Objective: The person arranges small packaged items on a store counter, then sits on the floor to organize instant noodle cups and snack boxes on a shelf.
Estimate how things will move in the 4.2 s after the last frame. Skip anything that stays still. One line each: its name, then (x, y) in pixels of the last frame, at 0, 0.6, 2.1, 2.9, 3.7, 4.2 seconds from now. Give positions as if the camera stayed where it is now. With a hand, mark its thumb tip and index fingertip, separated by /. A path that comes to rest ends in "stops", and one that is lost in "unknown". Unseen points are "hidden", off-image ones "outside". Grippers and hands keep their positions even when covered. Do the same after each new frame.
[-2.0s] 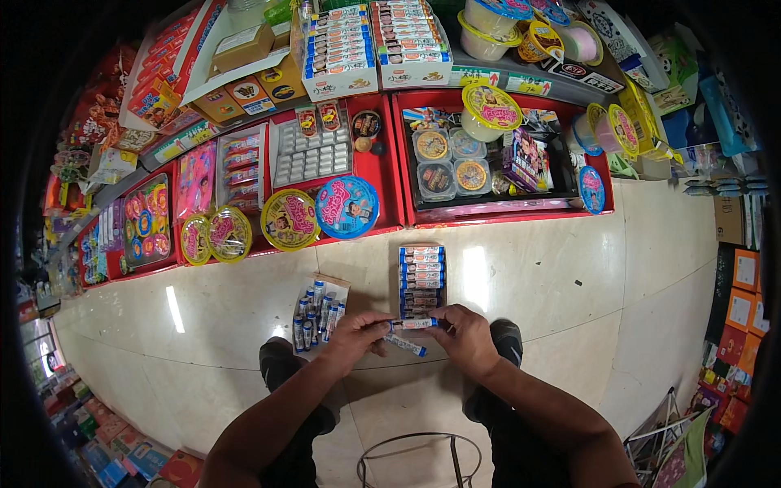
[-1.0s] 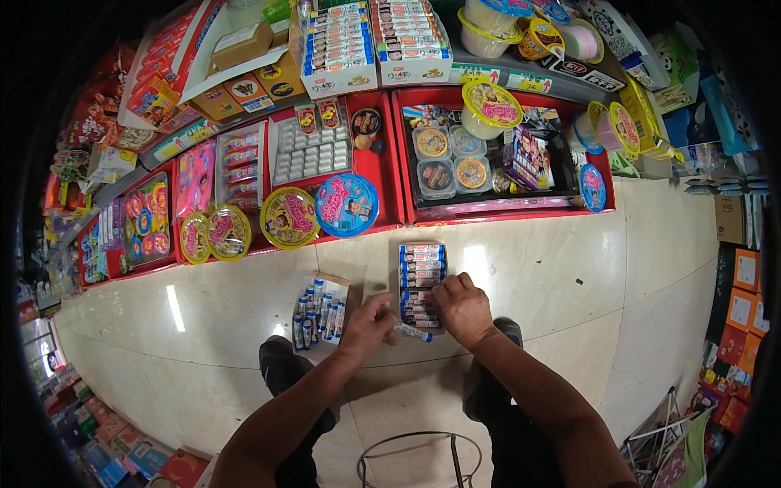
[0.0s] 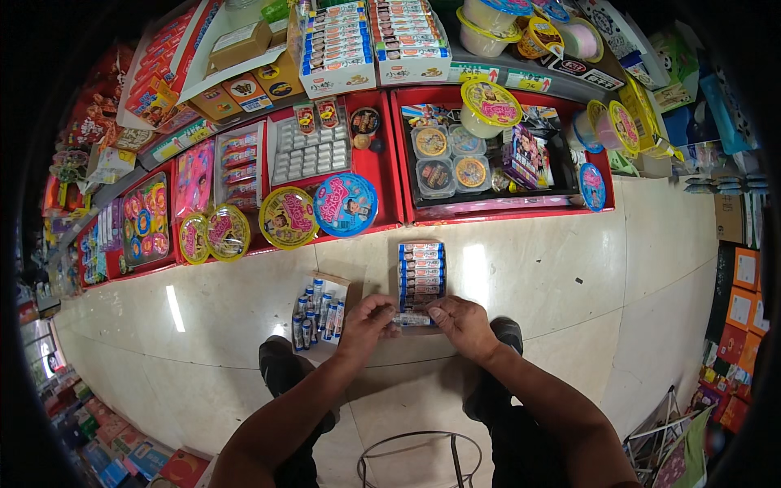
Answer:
white cardboard tray of snack sticks: (320, 312) (320, 312) (320, 312) (319, 313) (320, 328) (312, 318)
left hand: (390, 310)/(395, 302) (390, 317)/(394, 304) (358, 313)/(362, 302) (330, 341)/(333, 326) (332, 355)/(336, 346) (325, 336)/(326, 329)
right hand: (431, 311)/(429, 305) (431, 320)/(430, 305) (440, 306)/(437, 300) (449, 310)/(449, 304) (453, 304)/(458, 294) (454, 306)/(457, 293)

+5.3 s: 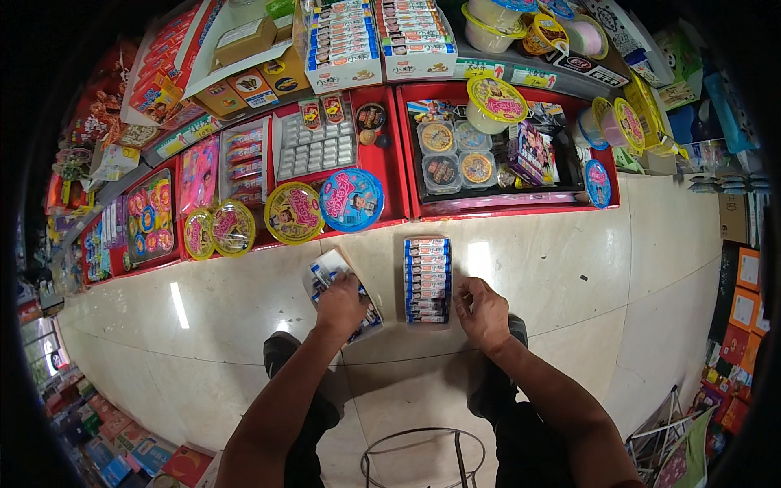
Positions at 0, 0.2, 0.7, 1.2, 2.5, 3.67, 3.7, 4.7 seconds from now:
blue-ended wrapped snack stick: hidden hidden hidden hidden (434, 313) (426, 303) (426, 303) (426, 295)
left hand: (366, 300)/(353, 282) (368, 300)/(362, 282) (369, 307)/(366, 295) (366, 310)/(367, 296) (403, 339)/(409, 326) (414, 339)/(411, 304) stops
right hand: (461, 298)/(463, 287) (459, 298)/(463, 288) (455, 300)/(458, 288) (459, 299)/(462, 287) (439, 306)/(440, 298) (441, 307)/(439, 298) (441, 307)/(440, 298) (444, 305)/(436, 292)

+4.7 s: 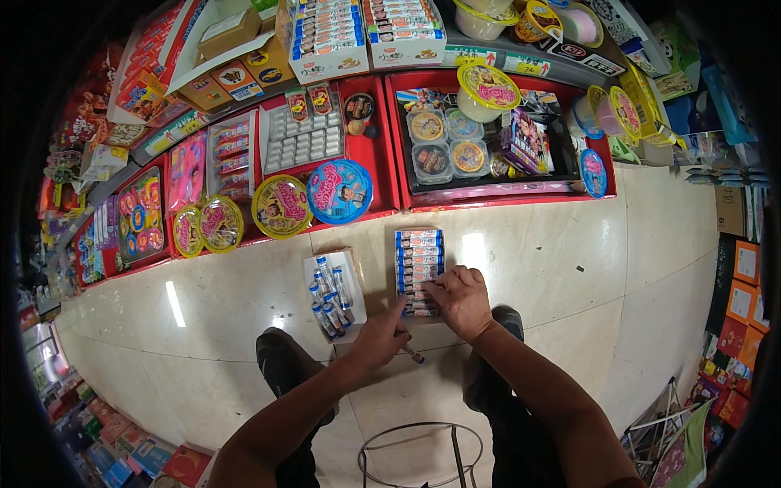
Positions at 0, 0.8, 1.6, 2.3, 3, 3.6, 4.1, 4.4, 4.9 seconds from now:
blue-ended wrapped snack stick: (409, 350) (411, 319) (416, 339) (417, 304) stops
blue-ended wrapped snack stick: hidden hidden hidden hidden hidden (377, 315) (378, 357) (396, 339) (421, 313)
left hand: (407, 336)/(403, 296) (390, 311)/(388, 295) (416, 343)/(419, 345) (399, 332)/(403, 315) (332, 327)/(335, 313) (351, 315)/(362, 306) (387, 334)/(390, 310) (411, 362)/(407, 331) (388, 335)/(391, 321)
right hand: (437, 298)/(428, 285) (430, 325)/(427, 314) (431, 346)/(424, 335) (429, 308)/(427, 299) (446, 304)/(448, 301) (409, 333)/(405, 311) (403, 365)/(393, 346) (417, 367)/(412, 355) (446, 320)/(448, 312)

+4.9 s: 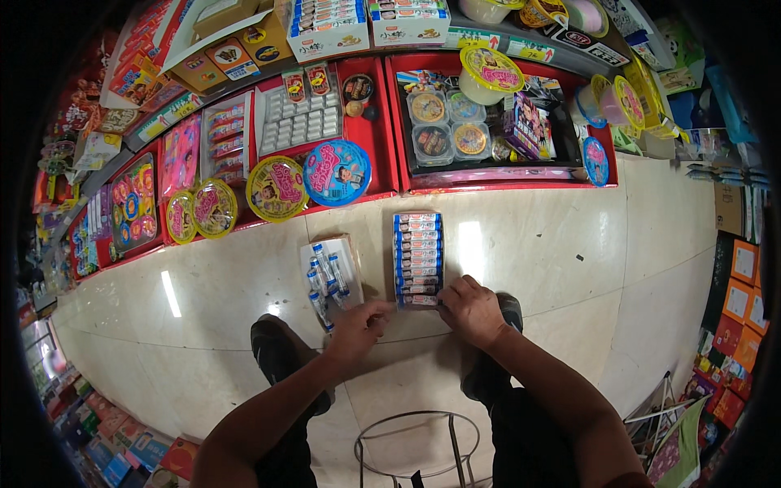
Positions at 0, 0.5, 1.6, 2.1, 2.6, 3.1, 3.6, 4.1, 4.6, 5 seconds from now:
left hand: (385, 322)/(388, 308) (395, 327)/(400, 298) (401, 314)/(400, 300) (392, 285)/(387, 261) (380, 265)/(394, 248) (368, 243)/(389, 225) (367, 225)/(399, 212) (340, 272)/(345, 261) (330, 280)/(339, 266) (358, 290)/(368, 273)
right hand: (445, 307)/(446, 299) (440, 305)/(441, 298) (439, 302)/(438, 300) (459, 279)/(450, 265) (458, 261)/(441, 247) (461, 240)/(440, 227) (451, 232)/(438, 215) (449, 261)/(458, 231) (445, 275)/(447, 249) (414, 291)/(406, 267)

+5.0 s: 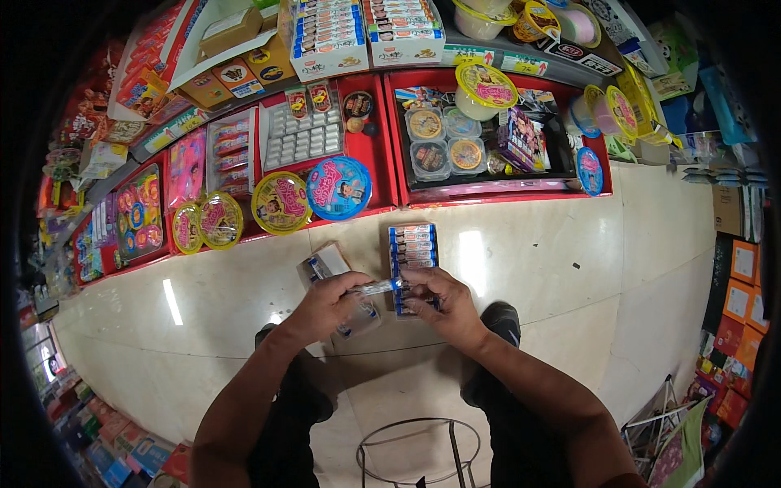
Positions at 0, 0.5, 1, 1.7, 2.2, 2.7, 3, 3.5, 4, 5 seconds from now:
blue-ended wrapped snack stick: (376, 288) (404, 266) (401, 266) (417, 274) (414, 235) stops
left hand: (360, 300)/(370, 283) (383, 273)/(391, 260) (378, 257)/(386, 249) (408, 274)/(412, 244) (388, 241)/(387, 233) (390, 239)/(389, 230) (388, 238)/(387, 232) (388, 230)/(386, 224) (362, 238)/(362, 231) (357, 305)/(359, 291)
right hand: (414, 300)/(406, 277) (430, 268)/(423, 269) (423, 278)/(414, 271) (433, 280)/(431, 265) (438, 239)/(434, 226) (436, 236)/(433, 226) (432, 240)/(430, 231) (430, 229)/(434, 225) (440, 228)/(441, 225) (416, 311)/(410, 293)

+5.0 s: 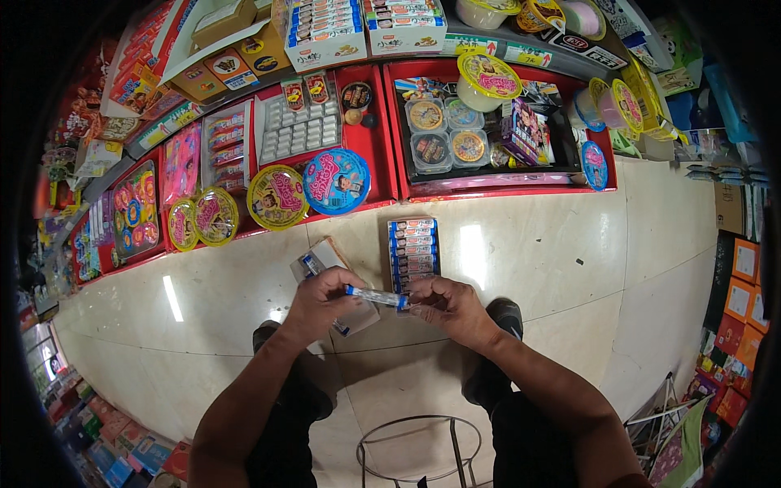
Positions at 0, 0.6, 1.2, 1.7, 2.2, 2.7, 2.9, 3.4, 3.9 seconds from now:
blue-ended wrapped snack stick: (376, 296) (398, 284) (386, 314) (418, 250) (415, 233) stops
left hand: (356, 302)/(358, 287) (371, 293)/(374, 274) (389, 295)/(397, 271) (391, 254)/(392, 244) (389, 241)/(389, 229) (392, 239)/(389, 232) (391, 236)/(386, 230) (393, 234)/(386, 218) (324, 279)/(336, 268)
right hand: (417, 308)/(411, 289) (426, 295)/(420, 279) (412, 317)/(407, 297) (437, 256)/(438, 244) (440, 238)/(439, 229) (436, 230)/(441, 228) (432, 240)/(436, 232) (433, 239)/(437, 227) (436, 243)/(446, 226)

